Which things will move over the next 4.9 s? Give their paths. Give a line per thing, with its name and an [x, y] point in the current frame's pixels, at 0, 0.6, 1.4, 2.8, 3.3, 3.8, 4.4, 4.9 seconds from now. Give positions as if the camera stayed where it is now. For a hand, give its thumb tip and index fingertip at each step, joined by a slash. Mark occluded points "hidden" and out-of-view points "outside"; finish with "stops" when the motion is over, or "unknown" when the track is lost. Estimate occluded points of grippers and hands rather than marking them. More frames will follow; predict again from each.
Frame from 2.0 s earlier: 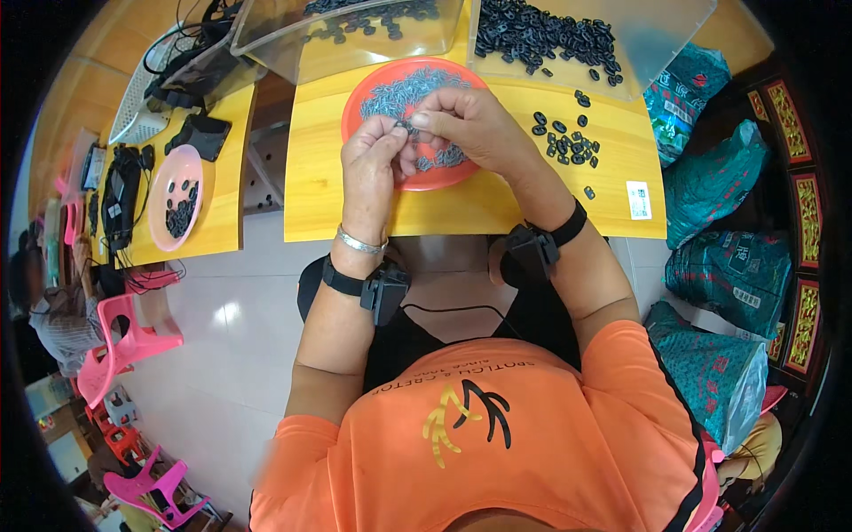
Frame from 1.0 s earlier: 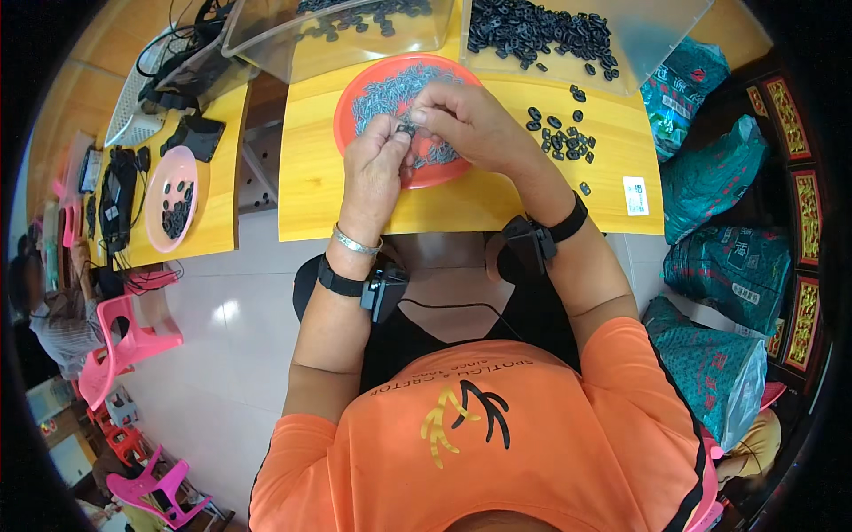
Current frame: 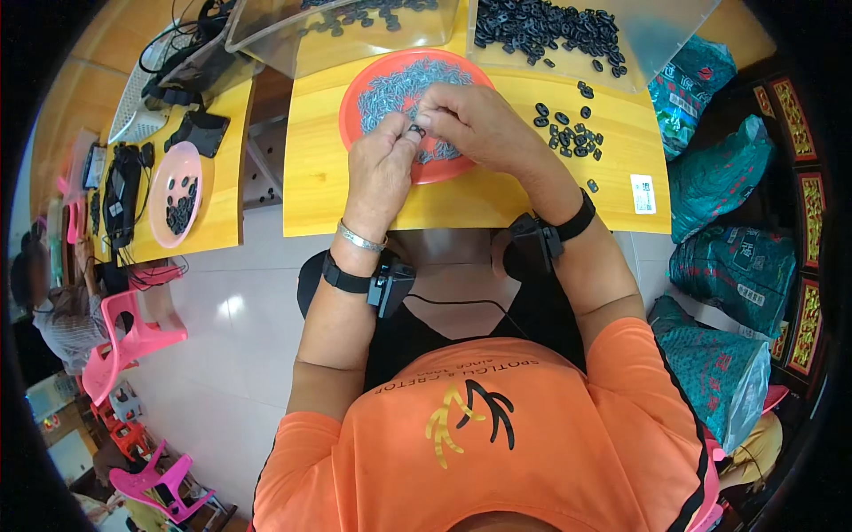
small black plastic insert: [417, 130] [405, 123] [370, 106] [384, 116] [364, 116] [366, 117] [370, 115] [397, 123]
black oval plastic shell: [542, 109] [542, 109] [541, 108] [407, 108] [400, 114] [409, 113] [409, 104] [410, 105]
left hand: [414, 134]/[414, 143] [408, 128]/[412, 146] [365, 110]/[377, 118] [374, 118]/[389, 124] [353, 117]/[368, 123] [359, 119]/[372, 123] [363, 119]/[375, 122] [395, 128]/[401, 141]
right hand: [425, 120]/[430, 120] [423, 120]/[425, 114] [549, 110]/[554, 102] [423, 103]/[412, 92] [415, 111]/[405, 103] [425, 105]/[411, 101] [417, 104]/[405, 99] [420, 106]/[408, 94]

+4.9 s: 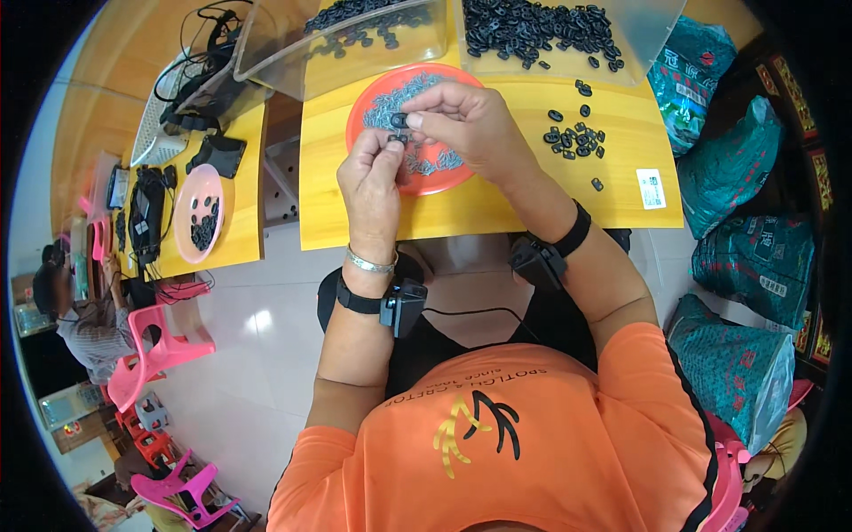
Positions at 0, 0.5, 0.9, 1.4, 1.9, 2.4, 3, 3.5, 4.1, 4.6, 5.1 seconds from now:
black oval plastic shell: [399, 121] [398, 124] [395, 131] [402, 133] [407, 138] [407, 139] [413, 142] [409, 146] hidden hidden hidden
left hand: [395, 143]/[402, 155] [398, 145]/[402, 158] [395, 146]/[400, 157] [401, 145]/[404, 161] [406, 146]/[409, 163] [402, 144]/[408, 161] [401, 138]/[418, 156] [395, 140]/[415, 157] [322, 131]/[343, 136] [358, 126]/[375, 136] [366, 125]/[383, 136]
right hand: [415, 120]/[403, 110] [412, 128]/[402, 119] [410, 134]/[400, 125] [414, 134]/[405, 129] [419, 137]/[411, 133] [416, 155]/[407, 142] [419, 154]/[408, 134] [413, 156]/[405, 144] outside [439, 141]/[443, 130] [564, 116]/[572, 103]

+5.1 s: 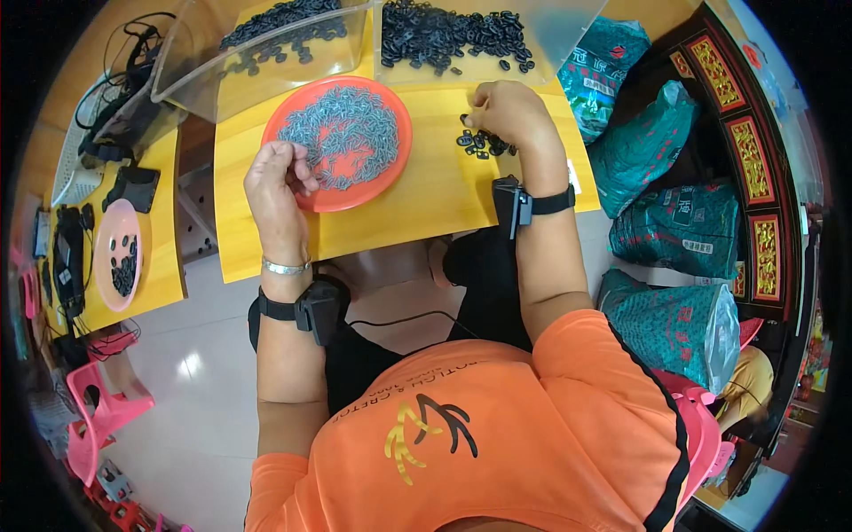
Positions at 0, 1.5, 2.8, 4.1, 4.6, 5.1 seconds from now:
black oval plastic shell: [466, 120] [441, 105] [461, 100] stops
small black plastic insert: hidden hidden [339, 146] [281, 151] stops
left hand: [282, 143]/[299, 154] [318, 151]/[329, 163] [321, 148]/[345, 161] [280, 155]/[289, 163] stops
right hand: [476, 119]/[484, 106] [448, 96]/[451, 90] [348, 138]/[349, 141] [350, 169]/[346, 164] [347, 136]/[340, 130] [336, 155]/[338, 151]

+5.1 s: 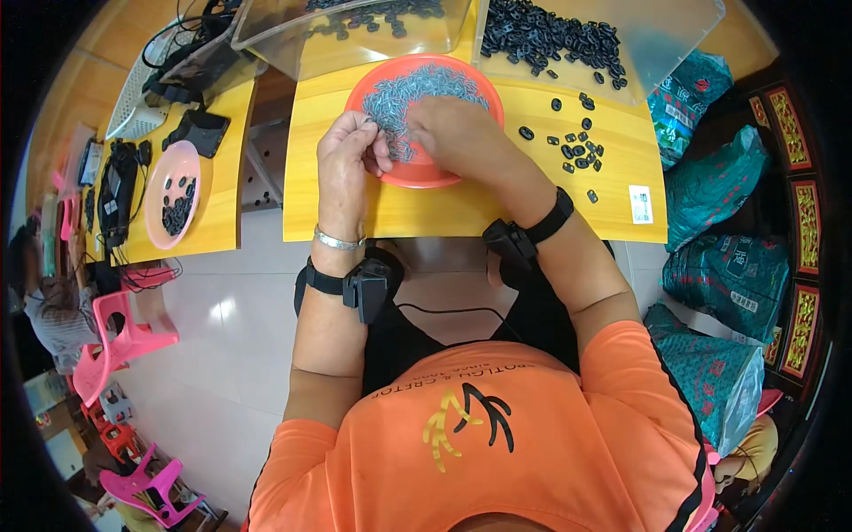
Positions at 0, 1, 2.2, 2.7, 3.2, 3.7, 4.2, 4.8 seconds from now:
black oval plastic shell: [555, 104] [555, 104] [555, 104] [525, 94] [490, 86] [396, 119] [396, 125] [399, 129]
small black plastic insert: [369, 120] [396, 126] [401, 130] [384, 120] [397, 125] [377, 121] [382, 123] [385, 124]
left hand: [372, 123]/[377, 133] [396, 131]/[401, 142] [399, 134]/[405, 143] [380, 123]/[387, 132] [392, 129]/[401, 138] [369, 122]/[381, 130] [373, 125]/[384, 132] [381, 128]/[392, 135]
right hand: [422, 133]/[425, 130] [421, 117]/[416, 118] [425, 119]/[425, 113] [553, 103]/[564, 103] [496, 89]/[489, 81] [410, 122]/[393, 108] [406, 133]/[393, 119] [406, 140]/[394, 126]

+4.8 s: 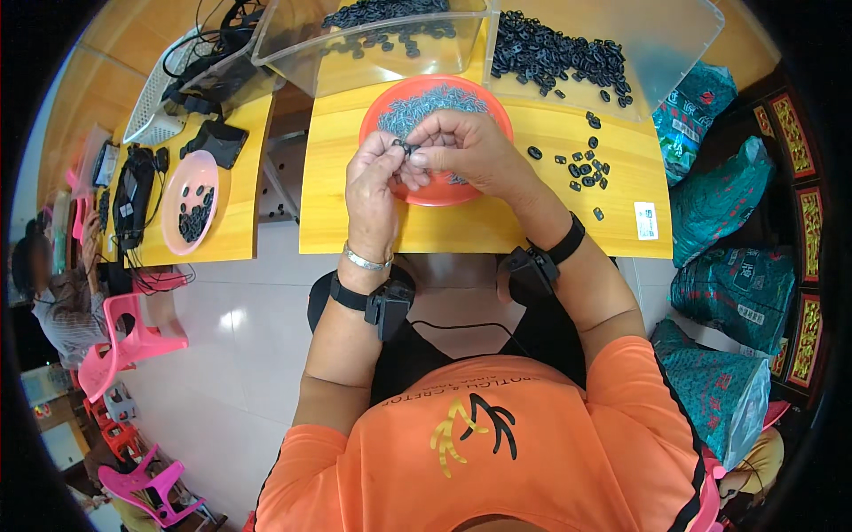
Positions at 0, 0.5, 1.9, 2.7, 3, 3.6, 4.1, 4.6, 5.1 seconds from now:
black oval plastic shell: [411, 149] [414, 148] [415, 144] [418, 143] [421, 141] [420, 142] [423, 142] [421, 146] [432, 154]
left hand: [394, 147]/[405, 154] [393, 145]/[403, 152] [407, 156]/[415, 162] [406, 149]/[419, 160] [406, 152]/[415, 165] [407, 152]/[409, 168] [414, 154]/[417, 165] [408, 155]/[414, 164] [420, 157]/[430, 165]
right hand: [418, 159]/[407, 146] [423, 146]/[414, 138] [423, 163]/[407, 141] [425, 159]/[411, 131] [427, 161]/[410, 132] [428, 161]/[411, 135] [435, 151]/[414, 132] [429, 165]/[411, 136] [445, 164]/[421, 146]

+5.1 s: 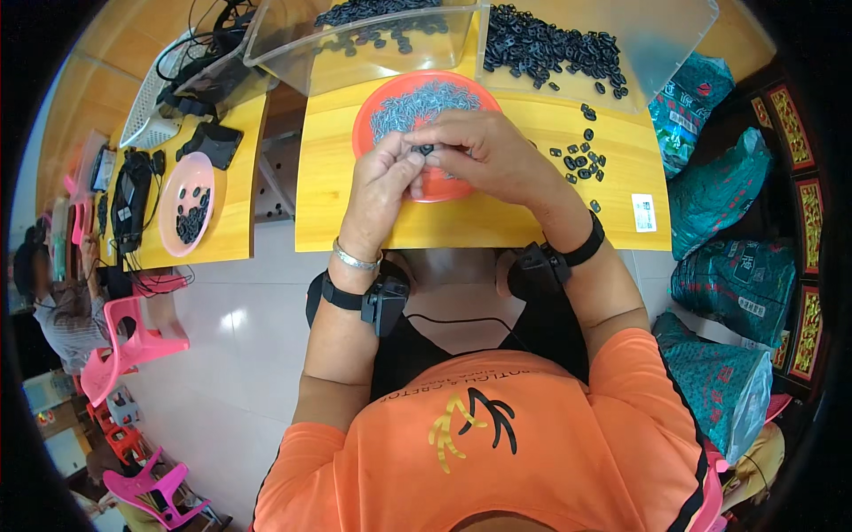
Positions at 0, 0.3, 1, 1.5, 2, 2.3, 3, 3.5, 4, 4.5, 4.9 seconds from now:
black oval plastic shell: [423, 149] [431, 148] [413, 144] [413, 144] [413, 145] [413, 148] [417, 153] [414, 156] [417, 162] [423, 117] hidden
left hand: [413, 152]/[423, 160] [426, 163]/[437, 165] [405, 155]/[415, 168] [407, 155]/[414, 171] [406, 156]/[418, 167] [405, 157]/[414, 170] [409, 162]/[419, 176] [402, 163]/[417, 176] [403, 166]/[413, 183] [393, 145]/[408, 164] [363, 131]/[378, 147]
right hand: [438, 159]/[413, 142] [446, 160]/[421, 143] [429, 152]/[415, 135] [429, 152]/[416, 136] [426, 153]/[406, 133] [425, 161]/[405, 138] [431, 168]/[409, 145] [426, 170]/[406, 150] [427, 169]/[415, 153] [436, 116]/[423, 101] [526, 75]/[525, 68]

